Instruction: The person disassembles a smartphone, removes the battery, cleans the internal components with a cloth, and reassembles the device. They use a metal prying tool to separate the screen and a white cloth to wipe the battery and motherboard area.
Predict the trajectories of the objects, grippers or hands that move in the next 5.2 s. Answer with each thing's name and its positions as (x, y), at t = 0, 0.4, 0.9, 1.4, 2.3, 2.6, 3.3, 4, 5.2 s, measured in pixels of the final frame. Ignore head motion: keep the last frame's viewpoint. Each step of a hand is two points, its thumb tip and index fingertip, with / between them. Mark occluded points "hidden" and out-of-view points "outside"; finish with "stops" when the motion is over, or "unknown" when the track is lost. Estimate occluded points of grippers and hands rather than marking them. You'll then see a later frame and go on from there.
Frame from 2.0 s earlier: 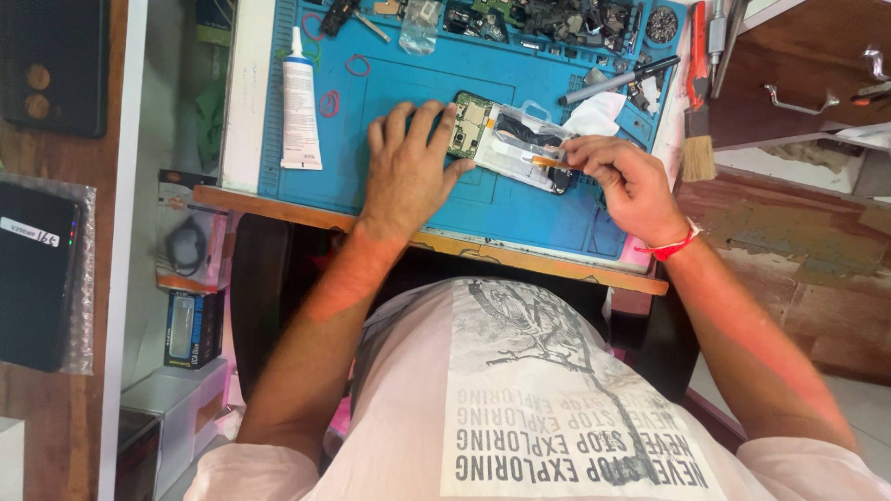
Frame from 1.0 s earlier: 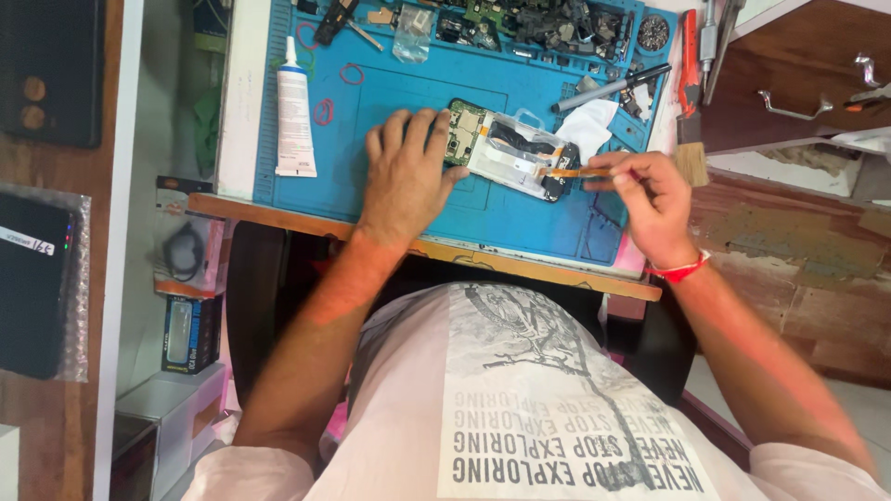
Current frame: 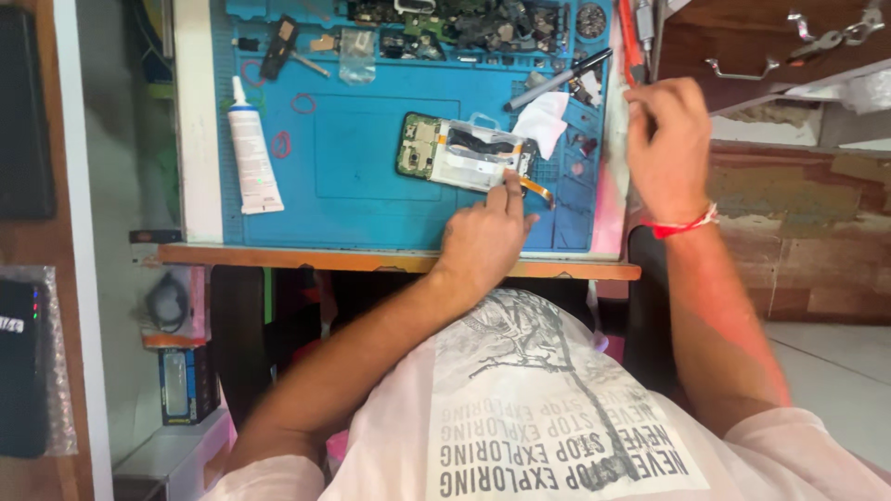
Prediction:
orange flex ribbon cable: (536, 191) (537, 190) (539, 206) stops
metal tweezers: (657, 39) (657, 43) (656, 44) (613, 141) (571, 148) (567, 148) (571, 159) (561, 146) (546, 136)
left hand: (530, 221)/(507, 172) (536, 220)/(510, 173) (521, 220)/(514, 192) (540, 249)/(519, 194) stops
right hand: (640, 112)/(632, 102) (620, 107)/(625, 106) (644, 83)/(656, 79) (588, 159)/(578, 125) (547, 157)/(550, 156) (543, 158)/(546, 159) (546, 164)/(551, 161) (538, 153)/(537, 158) (521, 151)/(525, 165)

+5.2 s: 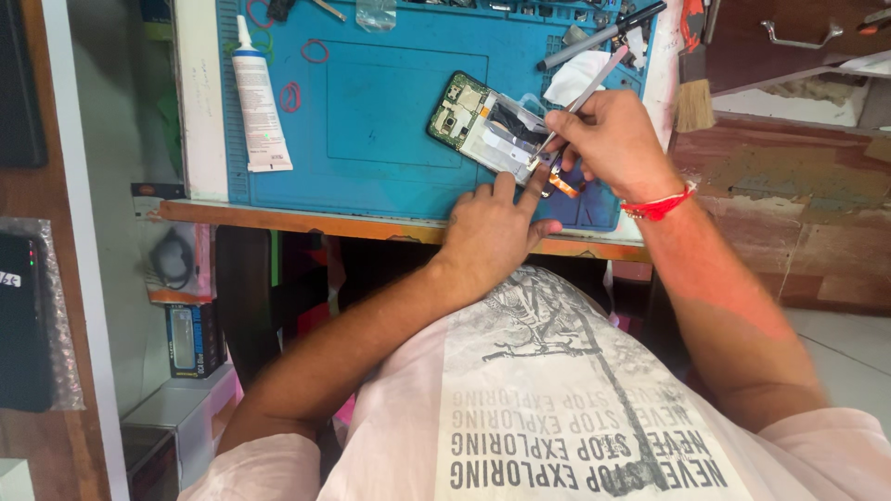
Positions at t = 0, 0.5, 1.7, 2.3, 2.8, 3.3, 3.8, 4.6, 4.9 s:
orange flex ribbon cable: (562, 185) (564, 185) (561, 184) (561, 190) (540, 159) (548, 157) (510, 144) (515, 153) (515, 153)
metal tweezers: (581, 102) (573, 101) (540, 144) (578, 134) (569, 166) (559, 196) (634, 172) (777, 126) (872, 144)
left hand: (557, 230)/(541, 166) (558, 230)/(541, 166) (553, 228)/(533, 176) (552, 227)/(540, 169) (526, 182)/(514, 156) (516, 196)/(509, 187) (471, 190)/(460, 187) (451, 168)/(441, 164) (514, 250)/(501, 210)
right hand: (550, 118)/(552, 135) (547, 113)/(555, 136) (556, 174)/(531, 158) (568, 143)/(572, 141) (581, 169)/(583, 166) (559, 201)/(560, 188) (537, 190)/(529, 180) (727, 136)/(737, 134) (844, 138)/(854, 139)

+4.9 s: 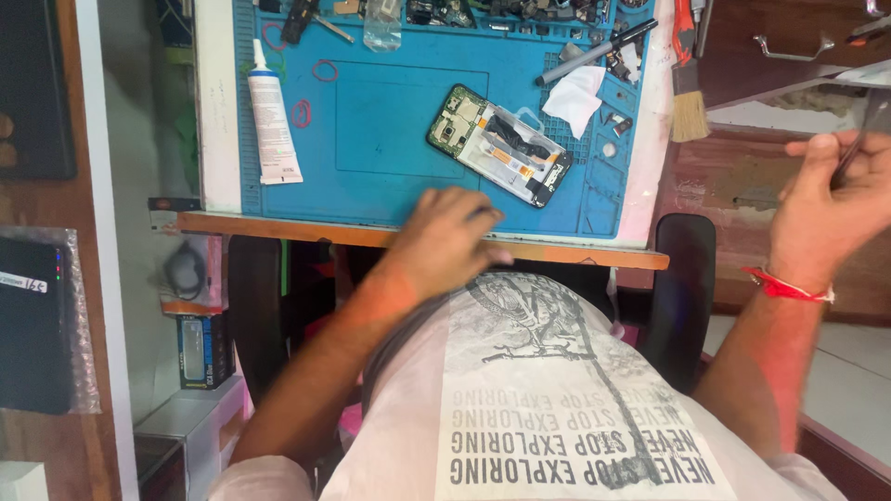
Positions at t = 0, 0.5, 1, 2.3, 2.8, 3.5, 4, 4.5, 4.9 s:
black smartphone with open back: (498, 146) (498, 146) (498, 146) (483, 154) (481, 153) (503, 188) (514, 205) (516, 216) (441, 223)
metal tweezers: (852, 150) (872, 160) (682, 134) (614, 151) stops
left hand: (508, 259)/(494, 221) (516, 269)/(494, 238) (472, 218)/(455, 194) (408, 156)/(394, 151) (407, 152)/(394, 149) (433, 146)/(444, 107) (440, 160)/(455, 125) (444, 165)/(457, 136) (365, 155)/(437, 116)
right hand: (826, 146)/(835, 146) (844, 166)/(860, 172) (673, 162)/(692, 142) (479, 211)/(487, 164) (474, 206)/(480, 126) (560, 161)/(470, 160) (579, 203)/(489, 164) (577, 221)/(484, 188) (493, 216)/(464, 203)

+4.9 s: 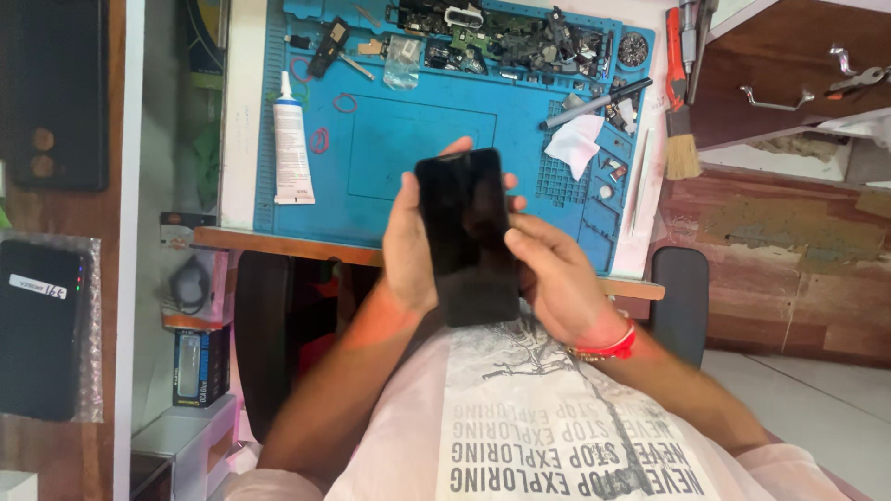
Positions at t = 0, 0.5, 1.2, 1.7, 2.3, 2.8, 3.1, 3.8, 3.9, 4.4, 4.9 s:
black smartphone with open back: (468, 238) (472, 272) (491, 276) (498, 277) (513, 283) (506, 278) (504, 276) (504, 283) stops
grey and black marker pen: (596, 103) (592, 107) (547, 93) (510, 123) stops
thin metal prying blade: hidden hidden hidden hidden (605, 87) (619, 93) (613, 104) (571, 195) (565, 197) (566, 206) (568, 210)
left hand: (402, 171)/(469, 140) (408, 201)/(478, 174) (429, 191)/(507, 173) (441, 192)/(521, 178) (464, 198)/(546, 203) (452, 195)/(532, 191) (449, 192)/(532, 179) (475, 188)/(543, 200) (475, 188)/(541, 202) (484, 194)/(546, 208) (488, 198)/(551, 211)
right hand: (514, 235)/(485, 222) (581, 134)/(581, 106) (540, 109)/(526, 78) (579, 122)/(587, 114) (605, 98)/(607, 71) (616, 95)/(616, 80) (612, 113)/(614, 105) (582, 194)/(578, 169) (577, 198)/(572, 174) (580, 204)/(572, 182) (582, 206)/(574, 187)

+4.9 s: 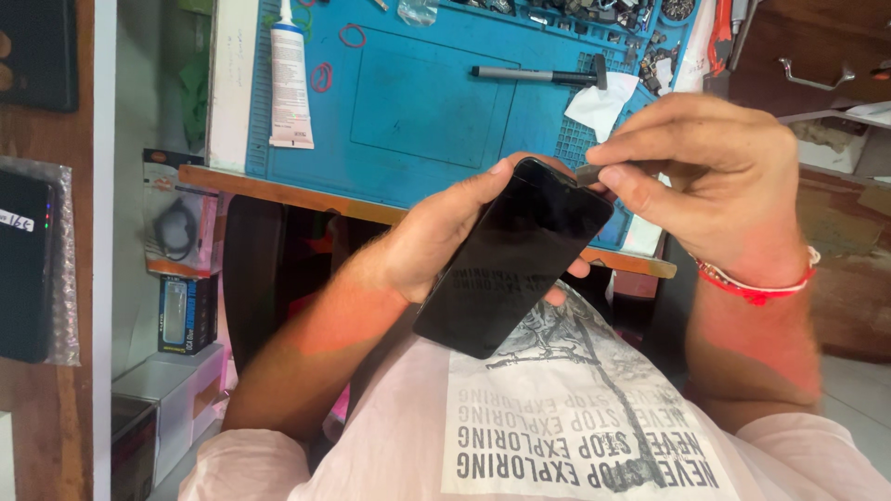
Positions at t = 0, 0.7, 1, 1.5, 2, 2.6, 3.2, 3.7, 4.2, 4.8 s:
thin metal prying blade: (596, 174) (598, 177) (599, 182) (609, 186) (613, 191) (617, 201) (620, 199) (618, 190) stops
left hand: (506, 156)/(574, 176) (513, 155)/(585, 183) (513, 158)/(585, 186) (520, 161)/(590, 186) (524, 169)/(589, 188) (523, 173)/(589, 192) (529, 170)/(597, 199) (533, 165)/(601, 196) (535, 160)/(607, 200) (537, 164)/(608, 201)
right hand: (611, 170)/(606, 148) (612, 170)/(604, 148) (617, 178)/(612, 153) (623, 183)/(620, 156) (627, 193)/(627, 163) (628, 199)/(638, 176) (634, 200)/(633, 168) (630, 194)/(623, 164) (627, 191)/(623, 164) (626, 183)/(612, 168)

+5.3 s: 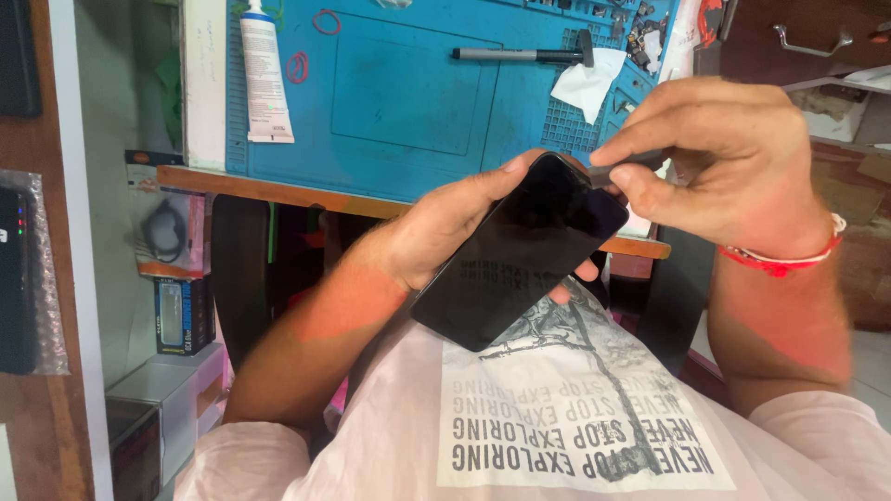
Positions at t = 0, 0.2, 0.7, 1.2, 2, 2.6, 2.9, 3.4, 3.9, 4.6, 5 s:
black smartphone with open back: (519, 252) (520, 252) (521, 252) (521, 252) (519, 249) (498, 237) (480, 233) (490, 234) (514, 237) stops
thin metal prying blade: (607, 174) (609, 174) (608, 174) (610, 171) (629, 162) (606, 163) (645, 137) (715, 88) (795, 33) (596, 156) (593, 157)
left hand: (519, 151)/(594, 186) (519, 153)/(592, 187) (522, 153)/(595, 188) (522, 153)/(596, 189) (515, 146)/(588, 191) (477, 133)/(553, 154) (452, 132)/(525, 141) (464, 133)/(532, 142) (494, 133)/(562, 158) (512, 149)/(572, 162) (513, 147)/(571, 159)
right hand: (614, 176)/(610, 148) (620, 176)/(613, 148) (616, 172)/(609, 149) (619, 170)/(610, 157) (634, 162)/(621, 157) (613, 140)/(614, 129) (697, 95)/(711, 87) (802, 21)/(816, 15) (783, 57)/(812, 13) (604, 166)/(618, 134) (598, 166)/(613, 144)

